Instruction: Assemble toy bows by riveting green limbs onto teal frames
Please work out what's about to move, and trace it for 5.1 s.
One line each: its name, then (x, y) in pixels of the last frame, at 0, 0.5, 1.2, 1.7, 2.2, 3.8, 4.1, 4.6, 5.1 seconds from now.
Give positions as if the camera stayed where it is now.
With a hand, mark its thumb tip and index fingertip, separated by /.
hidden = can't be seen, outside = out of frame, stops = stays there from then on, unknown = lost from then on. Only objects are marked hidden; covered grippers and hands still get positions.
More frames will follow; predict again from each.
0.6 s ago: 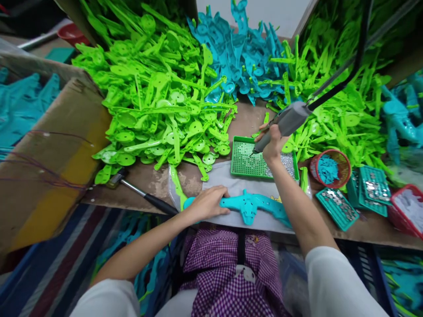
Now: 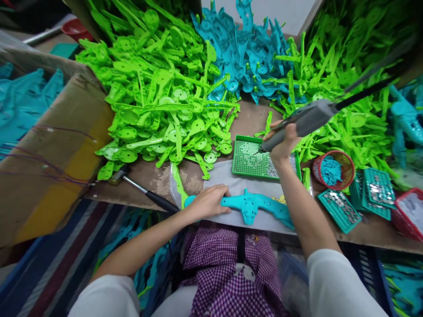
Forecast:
grey electric screwdriver: (299, 124) (268, 184) (264, 189) (273, 187) (271, 186) (249, 199) (325, 214) (324, 220) (250, 200)
teal toy bow with green limbs: (248, 206) (243, 213) (241, 218) (243, 219) (243, 218) hidden (246, 217) (252, 232) (256, 237)
left hand: (230, 212)/(228, 200) (229, 213)/(229, 199) (233, 211)/(231, 195) (232, 203)/(233, 200) (230, 202)/(231, 200) unknown
right hand: (293, 124)/(276, 129) (255, 203)/(229, 191) (250, 206)/(228, 190) (261, 201)/(238, 186) (261, 201)/(239, 186) (230, 218)/(224, 204) (311, 218)/(268, 192) (312, 235)/(278, 204) (236, 205)/(223, 190)

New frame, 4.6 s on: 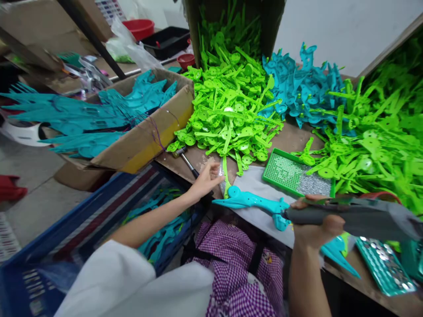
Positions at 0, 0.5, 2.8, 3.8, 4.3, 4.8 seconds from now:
grey electric screwdriver: (354, 216) (283, 190) (370, 289) (337, 194) (357, 240) (346, 288)
teal toy bow with green limbs: (280, 213) (283, 218) hidden (274, 220) (280, 218) (276, 214)
left hand: (227, 177)/(224, 166) (234, 186)/(230, 182) unknown
right hand: (339, 221)/(309, 200) (272, 188)/(260, 178) outside/(307, 234) (334, 203)/(294, 191) (379, 261)/(310, 214) outside/(309, 244)

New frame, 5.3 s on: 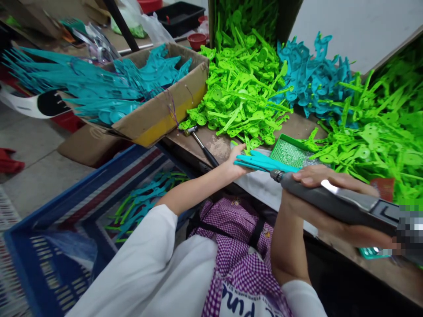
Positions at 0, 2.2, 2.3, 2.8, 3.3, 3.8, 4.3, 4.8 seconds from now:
grey electric screwdriver: (350, 204) (331, 161) (349, 140) (328, 114) (316, 109) (319, 111) (356, 112) (306, 142)
teal toy bow with green limbs: (288, 171) (285, 181) (288, 182) (292, 182) (292, 182) (291, 182) (291, 184) (283, 185)
left hand: (248, 144)/(254, 147) (248, 169)/(242, 170) (247, 169)/(242, 169) (248, 166)/(243, 167) (248, 165)/(243, 166) (249, 166)/(243, 167) (246, 168)/(242, 169) (246, 169)/(243, 169)
right hand: (359, 216)/(310, 166) (352, 168)/(314, 153) (347, 140)/(320, 139) (321, 110)/(309, 118) (309, 105)/(298, 112) (312, 107)/(301, 115) (354, 110)/(324, 115) (290, 149)/(269, 146)

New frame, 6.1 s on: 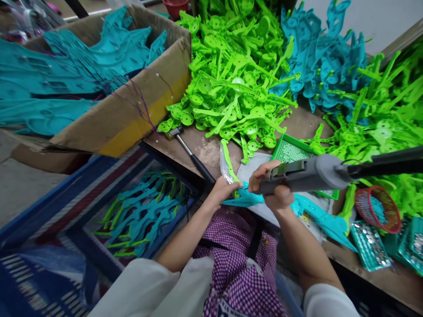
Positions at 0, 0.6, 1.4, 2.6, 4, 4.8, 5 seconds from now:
grey electric screwdriver: (304, 175) (403, 159) (334, 123) (294, 189) (378, 139) (356, 134) (357, 136)
teal toy bow with green limbs: (291, 204) (294, 199) (295, 198) (289, 208) (299, 199) stops
left hand: (242, 184)/(239, 181) (241, 181)/(237, 176) (230, 198)/(230, 195) (231, 193)/(227, 196) stops
right hand: (278, 189)/(254, 177) (354, 160)/(333, 145) (317, 125)/(306, 127) (266, 206)/(245, 184) (346, 136)/(331, 136) (338, 134)/(323, 135) (337, 135)/(323, 135)

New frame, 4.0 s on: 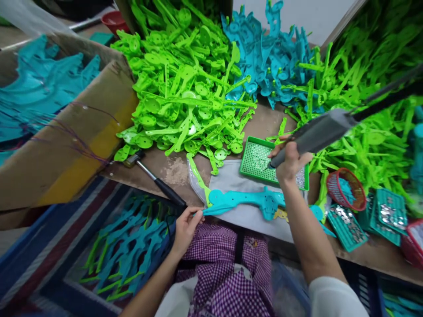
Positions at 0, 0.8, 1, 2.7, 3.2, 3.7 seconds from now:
grey electric screwdriver: (314, 137) (302, 131) (303, 132) (278, 186) (265, 180) (252, 175)
left hand: (202, 211)/(203, 211) (202, 211)/(202, 211) (202, 211)/(202, 211) (202, 211)/(203, 211) (201, 209)/(201, 209) (272, 213)/(254, 183)
right hand: (287, 138)/(279, 138) (285, 134)/(277, 135) (286, 135)/(277, 135) (254, 196)/(236, 184) unknown

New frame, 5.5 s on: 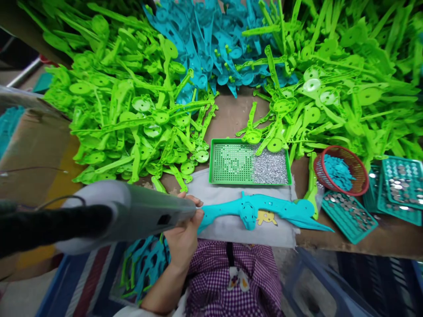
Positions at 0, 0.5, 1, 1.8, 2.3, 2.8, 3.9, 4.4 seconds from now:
grey electric screwdriver: (135, 214) (141, 210) (176, 185) (236, 170) (270, 199) (262, 121) (278, 209) (275, 205)
teal toy bow with green limbs: (247, 210) (247, 210) (247, 210) (248, 212) (244, 240) (245, 214) stops
left hand: (200, 209)/(184, 196) (205, 209)/(190, 196) (216, 214)/(203, 204) (243, 213)/(230, 192) (256, 223)/(251, 194) (230, 218)/(231, 204) stops

